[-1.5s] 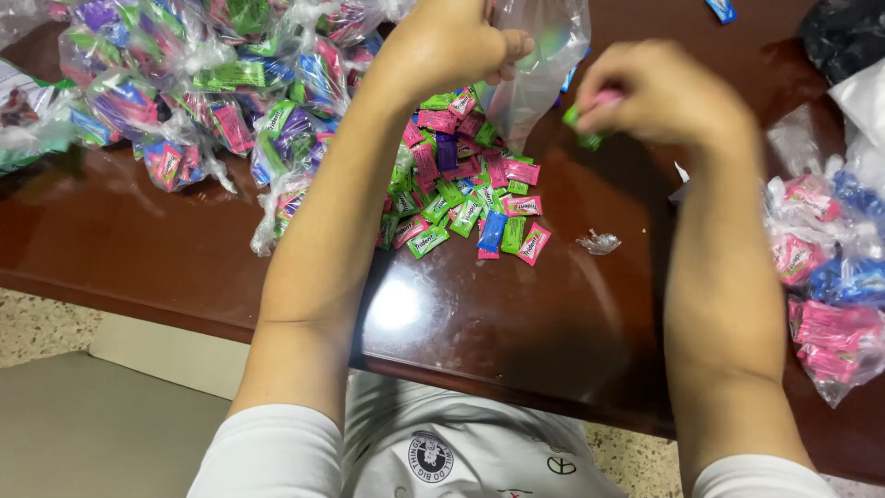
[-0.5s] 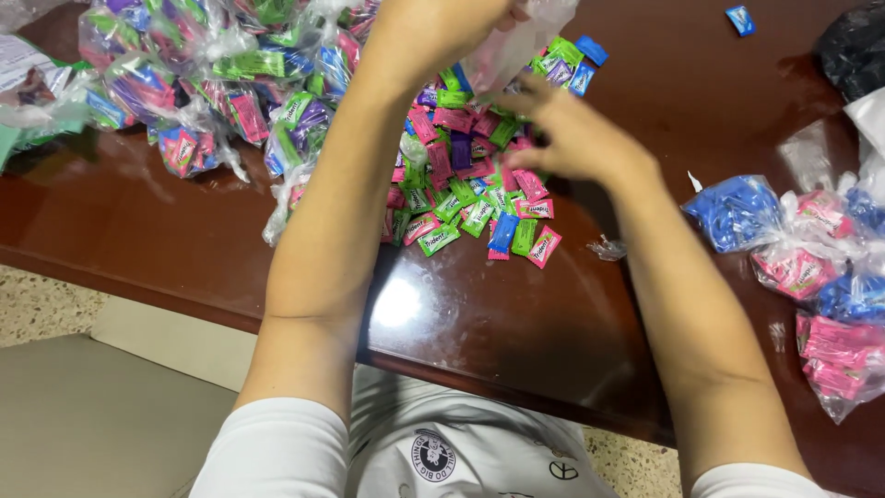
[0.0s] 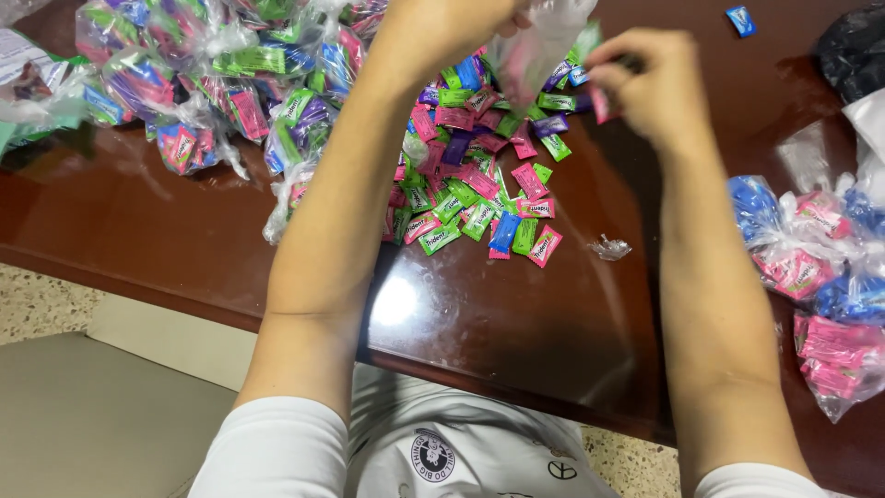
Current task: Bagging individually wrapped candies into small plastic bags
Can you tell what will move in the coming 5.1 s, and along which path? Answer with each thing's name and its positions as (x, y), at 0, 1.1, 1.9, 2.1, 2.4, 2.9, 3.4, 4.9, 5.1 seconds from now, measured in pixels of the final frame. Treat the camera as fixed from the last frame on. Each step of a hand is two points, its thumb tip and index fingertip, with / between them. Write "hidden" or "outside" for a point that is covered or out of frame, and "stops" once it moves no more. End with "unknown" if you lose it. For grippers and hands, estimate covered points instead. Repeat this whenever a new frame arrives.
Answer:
small clear plastic bag: (542, 44) (574, 89) (568, 72) (551, 69) (549, 58) (579, 84) (641, 44) outside outside
bunch of purple, green and pink candies: (597, 94) (645, 16) hidden hidden hidden hidden hidden hidden hidden
left hand: (514, 16)/(527, 29) (592, 61)/(600, 36) (572, 27)/(554, 51) (561, 14)/(555, 38) (558, 4)/(550, 31) (569, 33)/(566, 64) outside/(597, 87) (578, 28)/(567, 25) (579, 24)/(592, 2)
right hand: (593, 74)/(591, 64) (620, 33)/(657, 6) (619, 53)/(623, 38) (555, 142)/(563, 117) (563, 135)/(562, 117) (599, 50)/(585, 38) (659, 18)/(662, 20) (593, 45)/(595, 38) (620, 26)/(607, 21)

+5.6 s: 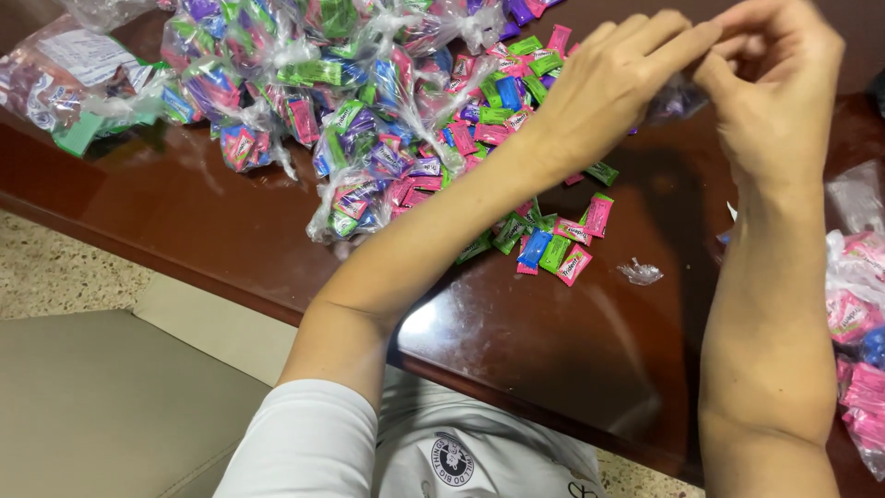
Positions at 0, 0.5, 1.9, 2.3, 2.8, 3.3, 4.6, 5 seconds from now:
small clear plastic bag: (678, 94) (675, 67) hidden hidden hidden hidden hidden hidden
pile of loose wrapped candies: (509, 145) (509, 145) (498, 162) (509, 174) (552, 171) (555, 171) (569, 192) (549, 204)
heap of tied candy bags: (318, 86) (318, 86) hidden (294, 93) (279, 100) (290, 83) (295, 5) (285, 14)
left hand: (684, 75)/(716, 25) (665, 55)/(661, 41) unknown
right hand: (699, 50)/(724, 24) (678, 47)/(726, 27) (518, 165)/(527, 120) (448, 212)/(441, 158) (498, 223)/(494, 158) (456, 181)/(446, 128) (557, 11)/(555, 7) outside

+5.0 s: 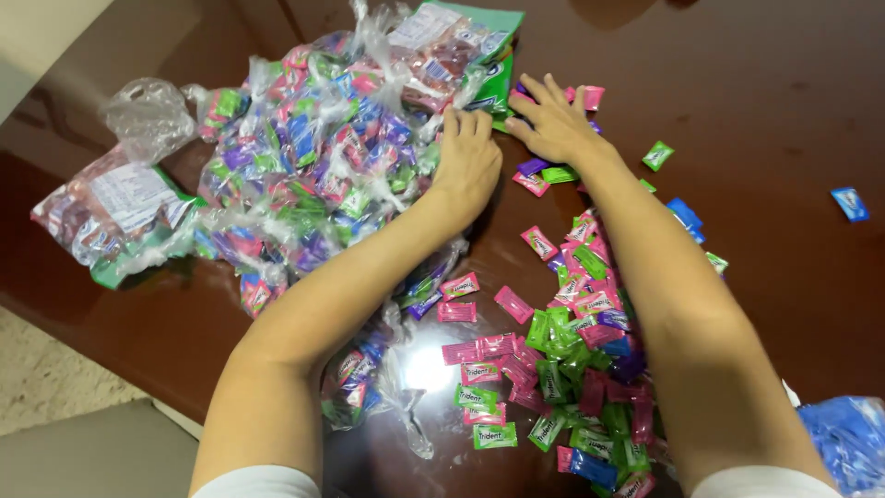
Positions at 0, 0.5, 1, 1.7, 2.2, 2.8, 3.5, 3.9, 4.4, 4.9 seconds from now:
pile of loose wrapped candies: (581, 339) (611, 326) (586, 331) (601, 346) (619, 345) (672, 408) outside stops
heap of tied candy bags: (321, 169) (322, 164) (320, 171) (333, 182) (346, 200) stops
left hand: (489, 153)/(485, 136) (487, 136)/(480, 125) (462, 126)/(461, 117) (528, 219)/(534, 178) (588, 474)/(602, 341) (614, 311)/(623, 253) outside outside outside outside
right hand: (507, 124)/(506, 104) (595, 224)/(574, 199) (544, 132)/(557, 97) (547, 226)/(534, 207) (655, 446)/(611, 320) (726, 347)/(719, 291) outside outside outside unknown

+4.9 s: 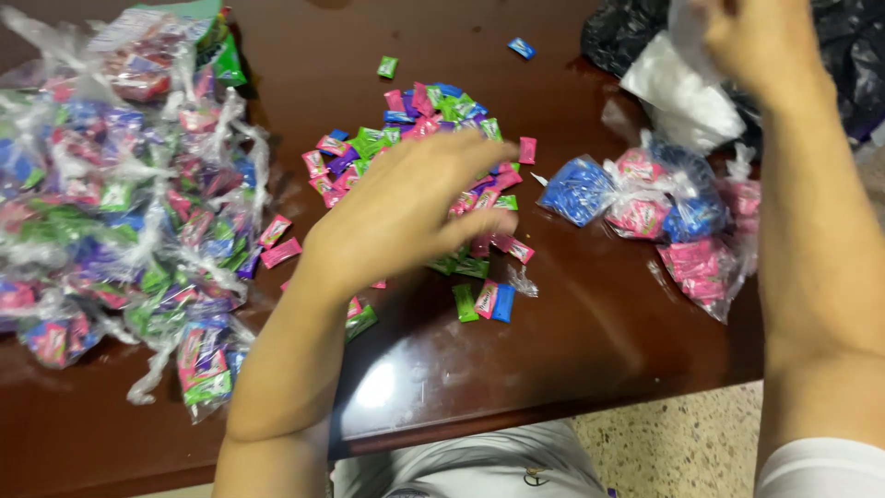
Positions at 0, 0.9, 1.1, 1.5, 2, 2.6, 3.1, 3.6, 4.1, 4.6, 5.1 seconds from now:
small clear plastic bag: (647, 84) (422, 52) (427, 58) (440, 77) (457, 124) (448, 142) (448, 142) (503, 53) (483, 50) (442, 109) (380, 113)
empty clear plastic bag: hidden hidden hidden hidden hidden (405, 243) (405, 243) (405, 243) (405, 243) (405, 243) (424, 226)
left hand: (518, 225)/(512, 159) (403, 32)/(373, 81) (410, 35)/(355, 88) (402, 44)/(389, 50) (426, 69)/(417, 82) (454, 91)/(437, 18) (447, 98)/(441, 80) (429, 96)/(420, 97) (412, 76)/(398, 19) (437, 71)/(398, 60) (372, 58)/(375, 50)

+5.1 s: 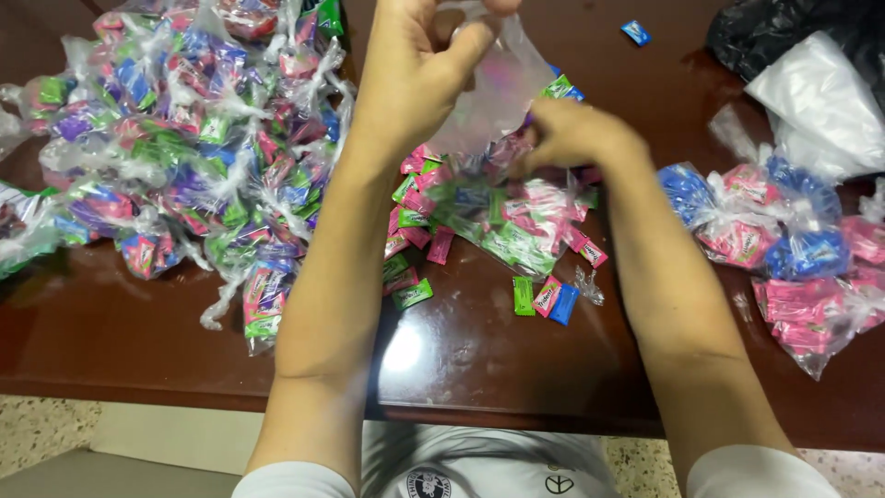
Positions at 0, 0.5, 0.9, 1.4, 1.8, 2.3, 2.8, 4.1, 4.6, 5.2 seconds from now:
small clear plastic bag: (491, 86) (513, 95) (476, 92) (449, 105) (470, 114) (492, 147) (528, 146) (519, 133) (504, 153) (521, 144)
empty clear plastic bag: (509, 214) (600, 123) (671, 124) stops
blue wrapped candy: (636, 32) (636, 32) (636, 32) (617, 69) (604, 96) (592, 34) (497, 126) hidden hidden hidden
pink wrapped candy: (625, 149) (625, 149) (625, 149) (625, 149) (616, 149) (641, 59) hidden hidden hidden hidden
bunch of pink, green and blue candies: hidden hidden hidden hidden hidden hidden hidden (594, 50) (555, 73) (560, 98)
left hand: (496, 24)/(503, 15) (459, 25)/(460, 44) (424, 29)/(460, 16) (417, 46)/(456, 39) (435, 56)/(485, 42) (472, 93)/(517, 76) (506, 122)/(553, 66) (492, 116)/(538, 67) (523, 112)/(549, 66) (527, 113)/(551, 62)
right hand: (519, 172)/(522, 138) (616, 81)/(630, 85) (753, 11)/outside (636, 78)/(628, 61) (615, 146)/(622, 120) (601, 81)/(625, 68) (580, 111)/(575, 94) (588, 82)/(608, 56) (565, 90)/(563, 83) (570, 105)/(573, 95)

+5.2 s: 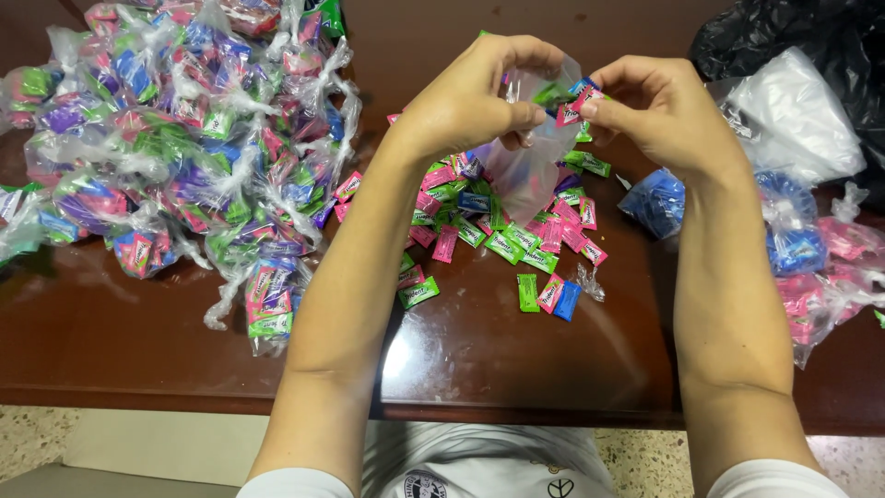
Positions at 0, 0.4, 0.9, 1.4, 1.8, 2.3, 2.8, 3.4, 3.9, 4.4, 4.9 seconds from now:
small clear plastic bag: (534, 145) (538, 147) (536, 148) (520, 150) (519, 150) (541, 162) (499, 142) (495, 141) (509, 140) (516, 140) (518, 134)
bunch of pink wrapped candies: hidden hidden (572, 231) (564, 218) (570, 213) (599, 120) hidden hidden hidden hidden hidden
bunch of green wrapped candies: (589, 163) (589, 163) (589, 163) (589, 163) (589, 163) (589, 163) (589, 163) (571, 155) (600, 109) hidden hidden
left hand: (541, 116)/(564, 68) (544, 126)/(564, 69) (531, 110)/(519, 135) (516, 101)/(508, 125) (517, 103)/(508, 125) (553, 143)/(562, 121) (525, 100)/(511, 127) (514, 100)/(497, 125) (521, 107)/(503, 133) (522, 102)/(508, 126) (515, 103)/(501, 126)
right hand: (580, 109)/(582, 100) (580, 111)/(578, 95) (590, 130)/(622, 116) (558, 239)/(563, 210) (566, 234)/(582, 210) (585, 134)/(623, 113) (600, 175)/(585, 130) (577, 176)/(569, 136) (588, 124)/(605, 96) (567, 120)/(574, 97) (551, 185)/(568, 165)

